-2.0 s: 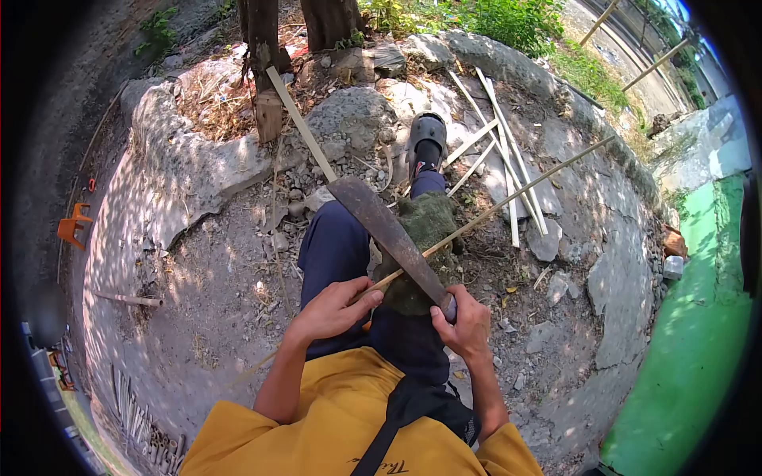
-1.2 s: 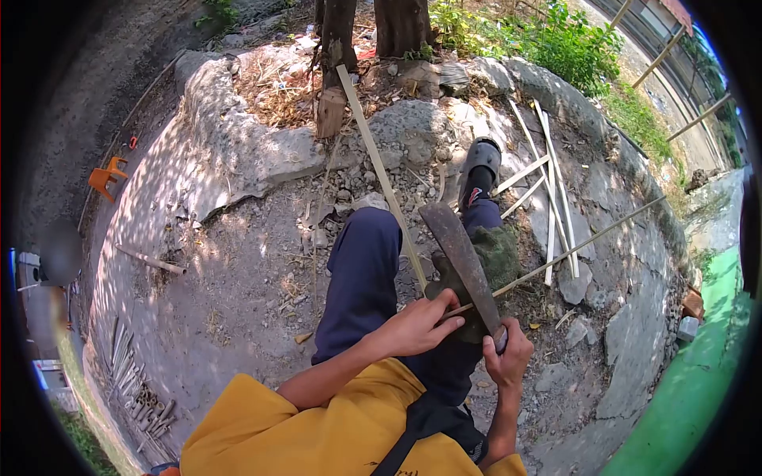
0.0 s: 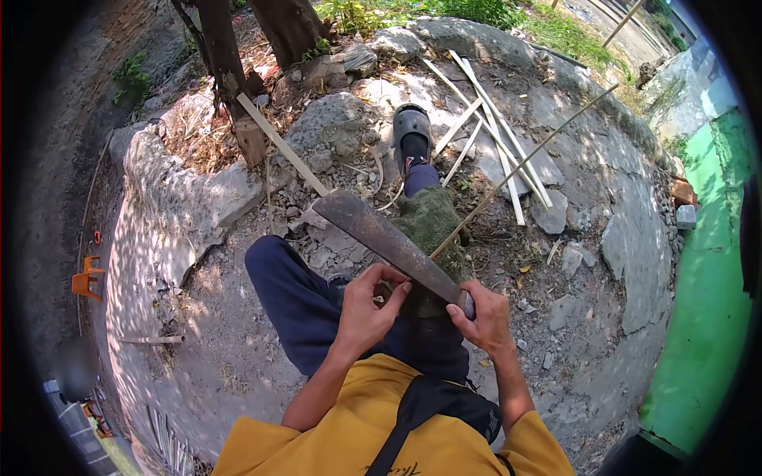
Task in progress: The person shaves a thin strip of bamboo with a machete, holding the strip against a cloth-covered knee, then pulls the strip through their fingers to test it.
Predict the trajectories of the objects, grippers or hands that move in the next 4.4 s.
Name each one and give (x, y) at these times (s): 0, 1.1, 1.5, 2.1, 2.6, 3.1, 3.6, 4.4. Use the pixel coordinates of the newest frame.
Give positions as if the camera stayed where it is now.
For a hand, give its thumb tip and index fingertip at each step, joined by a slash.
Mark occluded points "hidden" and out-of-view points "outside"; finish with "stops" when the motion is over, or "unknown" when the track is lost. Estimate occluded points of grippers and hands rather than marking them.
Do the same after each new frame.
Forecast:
machete: (391, 244) (388, 238) (376, 248) (372, 250) (371, 250) (370, 250) (367, 248) (366, 246)
thin bamboo strip: (506, 180) (508, 180) (504, 167) (504, 174) (496, 176) (500, 171) (498, 172) (497, 165)
left hand: (406, 280)/(398, 279) (412, 291)/(407, 285) (417, 280)/(412, 275) (415, 276)/(409, 270) (413, 277)/(408, 267) (406, 278)/(405, 267) (403, 283)/(401, 268) (392, 306)/(386, 303)
right hand: (444, 303)/(461, 288) (446, 304)/(460, 286) (435, 298)/(456, 281) (429, 295)/(453, 277) (428, 295)/(452, 276) (420, 293)/(450, 282) stops

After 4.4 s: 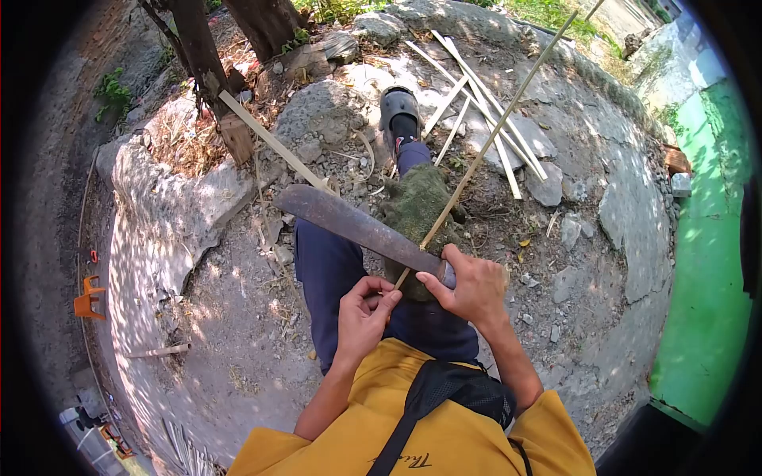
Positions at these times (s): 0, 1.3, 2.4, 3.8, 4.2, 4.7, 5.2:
machete: (364, 231) (374, 232) (398, 225) (393, 218) (392, 219) (384, 221) (380, 228)
thin bamboo strip: (492, 138) (482, 134) (521, 151) (515, 157) (516, 151) (504, 140) (493, 144)
left hand: (396, 290)/(390, 288) (408, 260)/(414, 274) (440, 262)/(447, 259) (419, 276)/(416, 289) (428, 267)/(426, 278) (416, 288)/(410, 303) (413, 281)/(408, 295)
right hand: (419, 272)/(451, 261) (433, 274)/(458, 260) (452, 272)/(483, 260) (445, 268)/(476, 261) (445, 268)/(475, 259) (433, 271)/(466, 265) (431, 274)/(462, 265)

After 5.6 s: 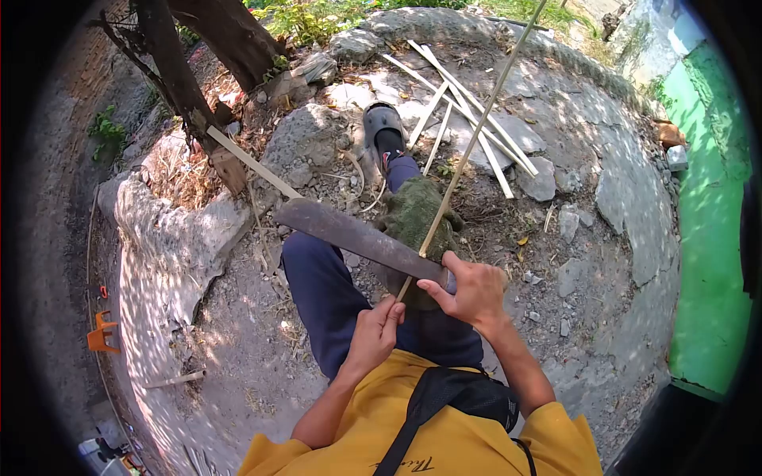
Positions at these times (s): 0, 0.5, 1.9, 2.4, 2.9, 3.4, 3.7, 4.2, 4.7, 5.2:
machete: (363, 239) (362, 242) (360, 254) (368, 236) (360, 240) (363, 236) (369, 245) (387, 225) (401, 210) (379, 238)
thin bamboo strip: (468, 152) (464, 161) (469, 176) (476, 178) (471, 179) (455, 190) (454, 222) (446, 245) (440, 248) (433, 248)
left hand: (399, 299)/(396, 313) (397, 299)/(394, 310) (407, 290)/(402, 300) (400, 304)/(397, 315) (394, 316)/(390, 327) (399, 315)/(393, 325) (409, 299)/(402, 306) (407, 307)/(396, 310) (398, 326)/(386, 331) (411, 291)/(407, 290)
right hand: (418, 280)/(450, 271) (414, 283)/(447, 274) (412, 288)/(446, 276) (419, 278)/(453, 269) (413, 283)/(447, 273) (414, 280)/(448, 271) (420, 289)/(453, 277) (425, 281)/(455, 267) (432, 272)/(459, 260) (424, 284)/(454, 273)

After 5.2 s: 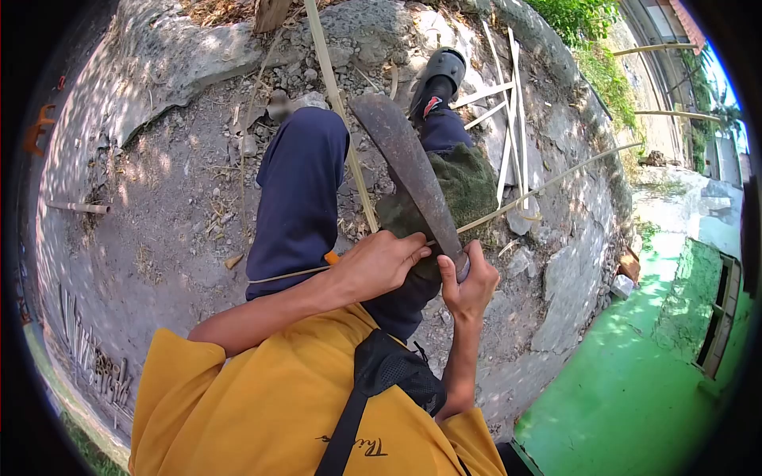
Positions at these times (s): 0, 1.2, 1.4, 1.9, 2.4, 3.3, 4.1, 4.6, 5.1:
machete: (416, 176) (431, 161) (444, 161) (460, 156) (435, 172) (416, 174) (432, 162) (421, 163) (397, 180)
thin bamboo strip: (470, 225) (468, 222) (475, 224) (481, 221) (487, 223) (487, 220) (475, 222) (474, 217) (467, 223)
left hand: (423, 250)/(415, 245) (337, 296)/(320, 296) (347, 276)/(331, 275) (347, 276)/(334, 270) (414, 263)/(410, 269) (433, 248)/(404, 274) (412, 270)/(382, 284) (411, 250)/(378, 269) (423, 245)/(392, 266)
right hand: (435, 251)/(462, 255) (443, 240)/(464, 245) (453, 240)/(469, 245) (456, 236)/(471, 244) (444, 247)/(468, 247) (441, 251)/(464, 249) (443, 242)/(464, 248) (437, 243)/(461, 248) (430, 249)/(459, 253)

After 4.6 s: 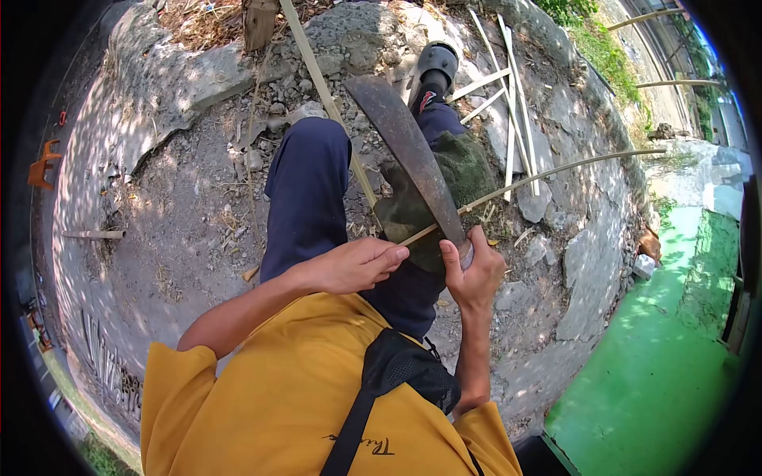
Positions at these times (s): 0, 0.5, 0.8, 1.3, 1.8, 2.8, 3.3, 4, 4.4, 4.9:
machete: (413, 158) (391, 178) (412, 155) (399, 169) (395, 180) (405, 174) (432, 155) stops
thin bamboo strip: (470, 206) (464, 213) (470, 208) (469, 215) (467, 221) (468, 220) (475, 214) (472, 216) (424, 236) (427, 235)
left hand: (409, 246)/(379, 268) (422, 239)/(393, 264) (403, 250)/(374, 272) (415, 248)/(383, 269) (409, 255)/(375, 275) (405, 261)/(386, 269) (396, 269)/(381, 273) (374, 281)/(349, 296) (327, 306)/(311, 317) (385, 268)/(374, 254)

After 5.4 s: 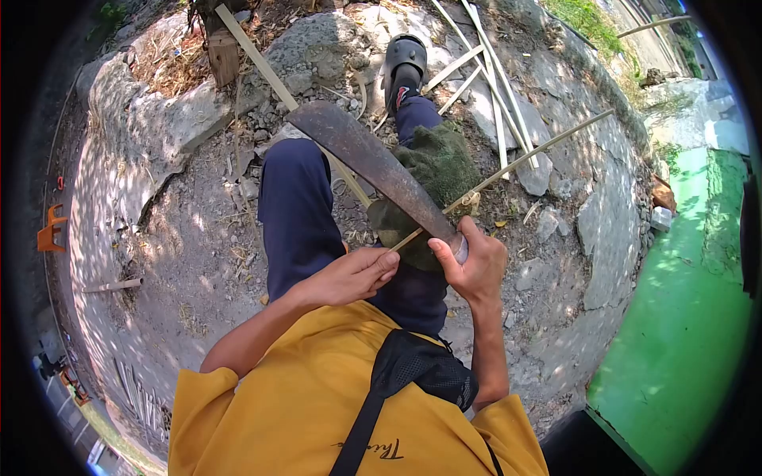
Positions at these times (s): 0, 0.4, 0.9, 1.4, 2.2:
machete: (381, 169) (397, 153) (403, 150) (425, 143) (407, 148)
thin bamboo strip: (414, 234) (410, 240) (378, 269) (319, 290) (406, 246)
left hand: (398, 248)/(379, 277) (388, 260)/(368, 286) (337, 307)/(319, 329) (265, 331)/(258, 349) (400, 256)/(384, 281)
right hand: (429, 236)/(458, 232) (433, 228)/(460, 228) (434, 225)/(460, 221) (444, 218)/(468, 218) (439, 226)/(462, 225)

